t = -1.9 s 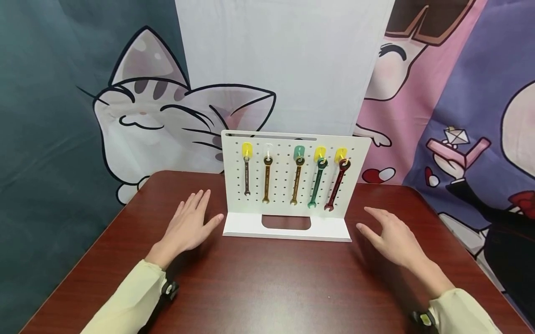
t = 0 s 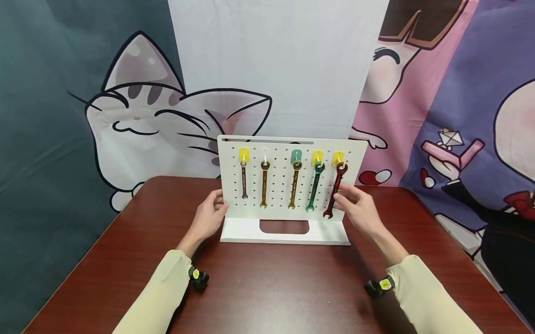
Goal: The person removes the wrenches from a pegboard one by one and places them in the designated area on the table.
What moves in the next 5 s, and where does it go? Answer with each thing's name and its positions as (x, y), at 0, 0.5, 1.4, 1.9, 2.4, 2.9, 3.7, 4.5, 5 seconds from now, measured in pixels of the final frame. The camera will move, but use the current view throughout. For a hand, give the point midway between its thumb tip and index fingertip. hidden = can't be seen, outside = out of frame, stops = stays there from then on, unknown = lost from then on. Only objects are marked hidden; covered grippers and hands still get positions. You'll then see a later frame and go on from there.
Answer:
red combination wrench: (335, 189) (338, 196) (338, 202) (340, 203) (344, 201) (349, 198) (366, 203) (376, 213) (382, 215)
white pegboard stand: (287, 189) (287, 191) (284, 195) (282, 196) stops
left hand: (225, 197) (226, 200) (223, 209) (222, 210) stops
right hand: (337, 190) (336, 195) (336, 195) (338, 193) (340, 191) (346, 188) (363, 194) (375, 204) (381, 207)

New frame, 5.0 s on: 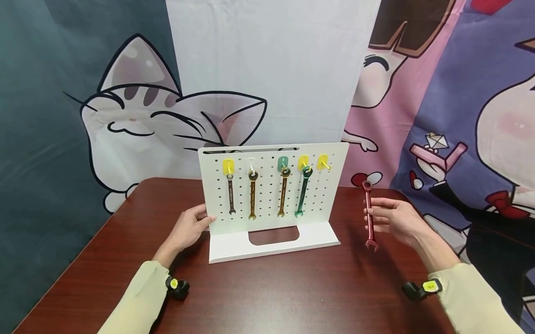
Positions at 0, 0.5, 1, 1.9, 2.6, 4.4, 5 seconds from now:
red combination wrench: (369, 215) (378, 221) (385, 227) (397, 229) (397, 233) hidden hidden
right hand: (369, 207) (375, 213) (382, 219) (392, 223) (395, 229) unknown

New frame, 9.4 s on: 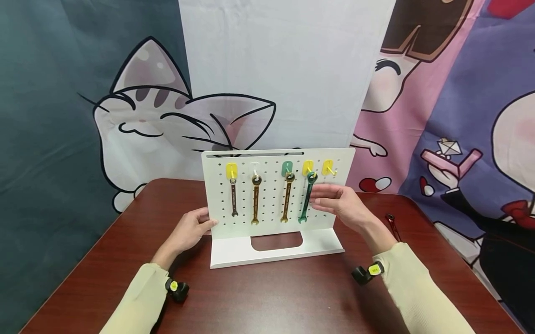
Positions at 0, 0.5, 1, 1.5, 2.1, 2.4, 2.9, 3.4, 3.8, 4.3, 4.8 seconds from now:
green combination wrench: (308, 197) (308, 197) (307, 198) (312, 206) (315, 211) (316, 212) (319, 210) (322, 210) (324, 208) (328, 210) (335, 221)
right hand: (312, 197) (306, 196) (304, 199) (308, 203) (310, 204) (312, 205) (312, 202) (314, 201) (316, 198) (323, 203) (329, 211)

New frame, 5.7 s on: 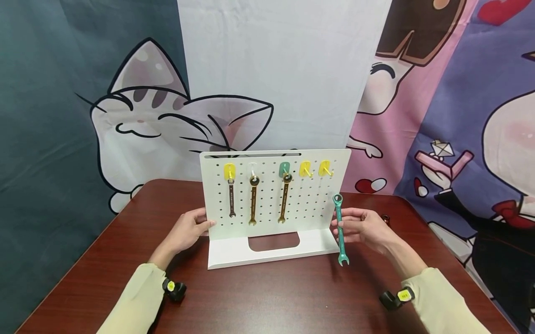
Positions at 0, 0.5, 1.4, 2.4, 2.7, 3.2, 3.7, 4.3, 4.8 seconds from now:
green combination wrench: (340, 229) (345, 235) (358, 239) (369, 242) (373, 241) (377, 241) (380, 240) stops
right hand: (335, 221) (341, 226) (354, 229) (363, 232) (368, 233) (371, 233) (376, 234) stops

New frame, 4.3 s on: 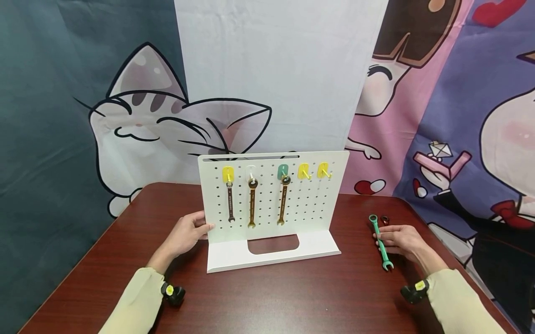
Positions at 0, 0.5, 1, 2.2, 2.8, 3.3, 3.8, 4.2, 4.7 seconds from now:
right hand: (378, 236) (379, 237) (380, 236) (382, 235) (382, 236) (383, 223) (363, 211) (351, 210) (342, 209)

